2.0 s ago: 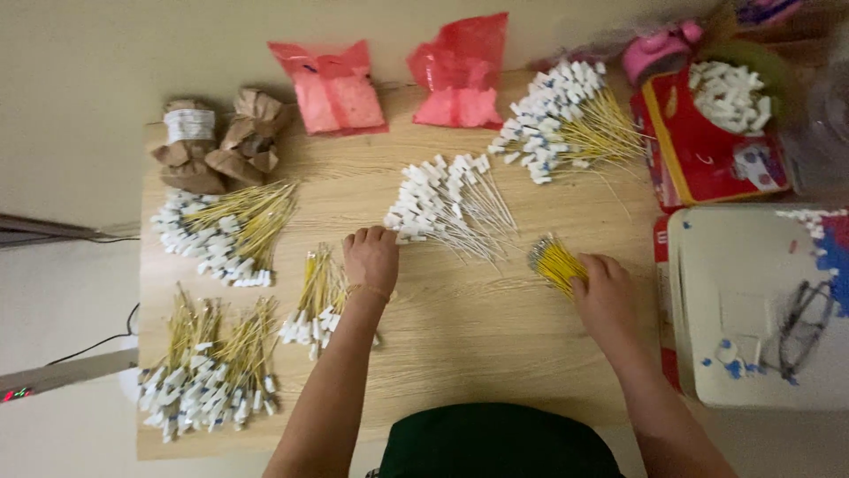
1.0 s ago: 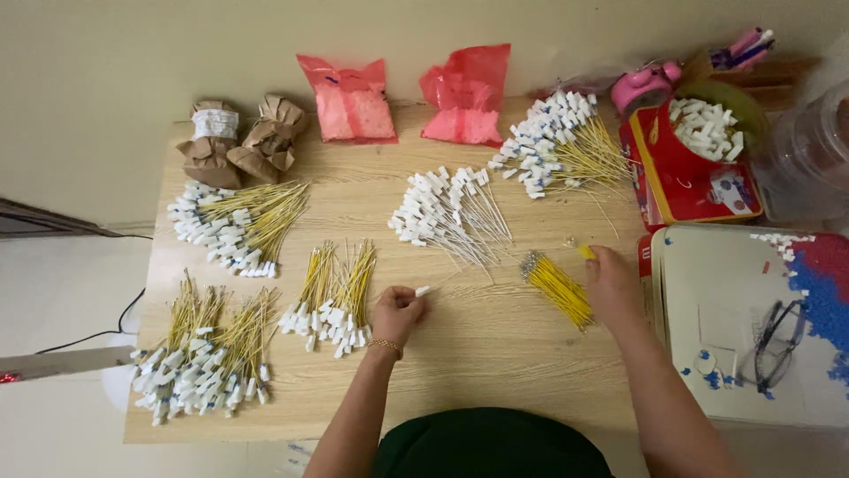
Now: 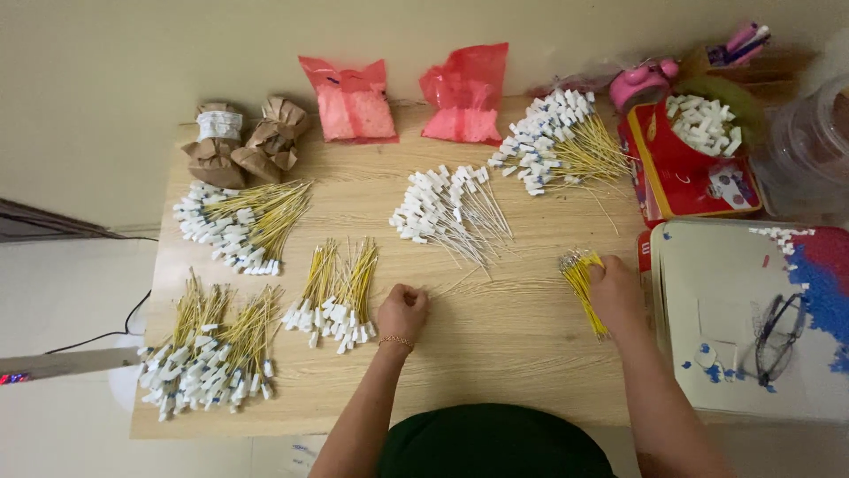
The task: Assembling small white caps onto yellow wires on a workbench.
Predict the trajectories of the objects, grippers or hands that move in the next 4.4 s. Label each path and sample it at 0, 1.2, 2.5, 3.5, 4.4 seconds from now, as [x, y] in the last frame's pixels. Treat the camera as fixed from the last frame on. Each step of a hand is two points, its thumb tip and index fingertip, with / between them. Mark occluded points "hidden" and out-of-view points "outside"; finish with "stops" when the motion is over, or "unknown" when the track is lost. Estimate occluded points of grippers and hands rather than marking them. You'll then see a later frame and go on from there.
small bunch of yellow wires: [593, 263] [473, 293] [459, 303] [506, 270] [469, 278]
wire with white cap: [431, 296] [427, 299] [439, 310] [421, 332] [421, 332]
left hand: [426, 296]/[418, 299] [420, 301]/[421, 289] [431, 311]/[433, 304] [393, 241]/[401, 230] [417, 295]/[422, 285]
right hand: [591, 266]/[596, 268] [452, 304]/[460, 300] [455, 313]/[458, 314] [495, 286]/[496, 287] [454, 297]/[454, 287]

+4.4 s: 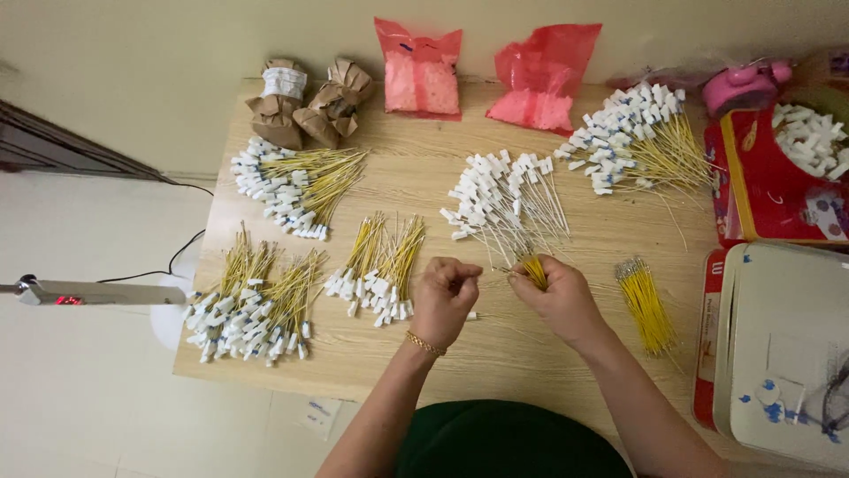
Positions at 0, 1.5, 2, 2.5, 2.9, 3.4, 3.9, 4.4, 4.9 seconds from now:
small bunch of yellow wires: [533, 270] [521, 280] [514, 296] [571, 264] [564, 275] [565, 277] [560, 281] [562, 262] [536, 264]
wire with white cap: [483, 271] [496, 289] [495, 311] [473, 313] stops
wire with white cap: hidden hidden hidden hidden hidden hidden hidden [486, 206] [490, 257]
left hand: [474, 280]/[480, 271] [484, 288]/[486, 280] [485, 306]/[486, 299] [462, 259]/[463, 255] [444, 229]/[448, 221] [462, 220]/[472, 213] [477, 223]/[466, 217] [486, 215]/[487, 198] [473, 246]/[483, 253]
right hand: [515, 287]/[516, 277] [512, 293]/[517, 298] [509, 308]/[518, 318] [563, 270]/[561, 281] [548, 283]/[550, 287] [551, 285]/[552, 294] [545, 291]/[546, 293] [541, 269]/[542, 277] [518, 270]/[525, 268]

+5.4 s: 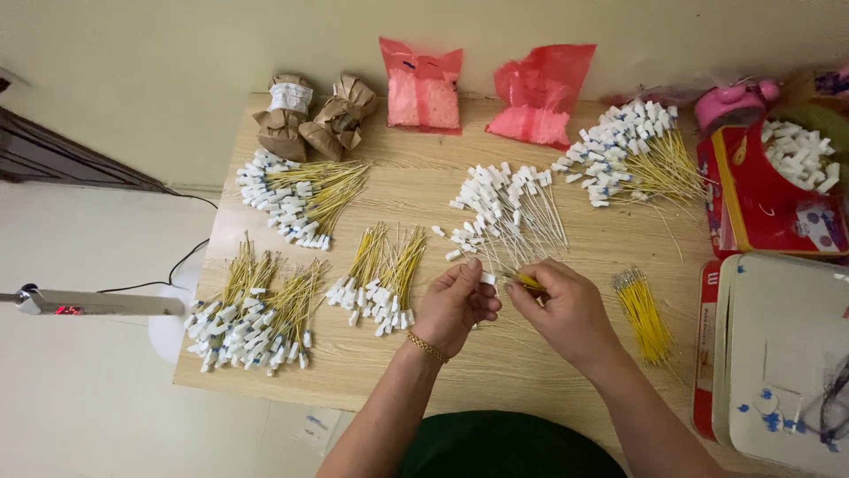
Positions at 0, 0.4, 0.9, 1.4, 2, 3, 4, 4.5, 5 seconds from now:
small bunch of yellow wires: [527, 281] [526, 278] [510, 301] [553, 273] [545, 280] [522, 279] [525, 286] [515, 291] [529, 282]
wire with white cap: [488, 278] [492, 283] [494, 305] [480, 322] stops
left hand: [473, 261]/[477, 281] [478, 265]/[479, 287] [486, 289]/[483, 308] [458, 284]/[456, 275] [446, 260]/[446, 253] [489, 288]/[493, 282] [484, 284]/[488, 277] [490, 287]/[491, 280] [491, 289]/[494, 286]
right hand: [510, 291]/[518, 287] [511, 289]/[517, 292] [504, 311]/[510, 311] [544, 282]/[540, 282] [532, 284]/[533, 295] [511, 289]/[508, 290] [509, 297]/[511, 295] [508, 300]/[508, 305] [511, 296]/[512, 293]

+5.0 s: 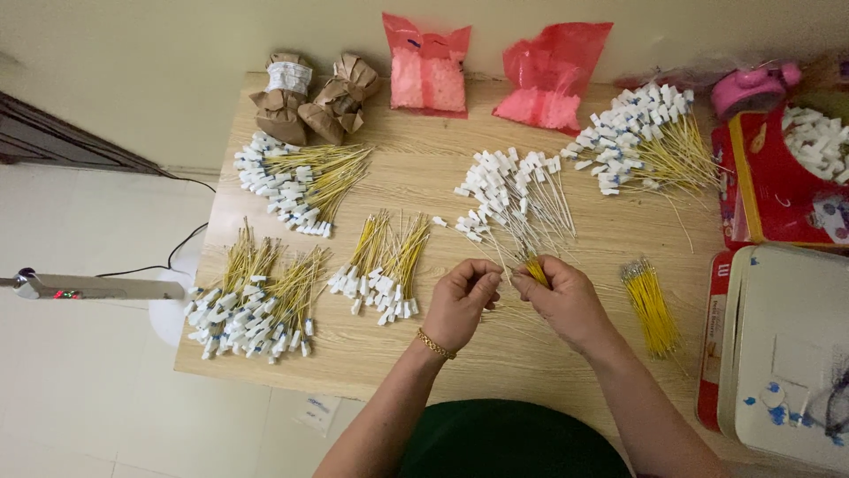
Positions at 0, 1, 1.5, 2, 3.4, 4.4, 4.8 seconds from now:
small bunch of yellow wires: [535, 268] [530, 273] [523, 273] [518, 276] [548, 262] [527, 275] [533, 276]
wire with white cap: [503, 275] [489, 273] [496, 279] [498, 282] [478, 288] hidden hidden
wire with white cap: [439, 222] [439, 222] [439, 222] [439, 222] hidden [495, 276] [485, 276]
left hand: [495, 276]/[498, 273] [478, 271]/[478, 255] [486, 276]/[484, 261] [488, 280]/[488, 271] [464, 246]/[466, 236] [487, 278]/[490, 270] [480, 277]/[482, 261]

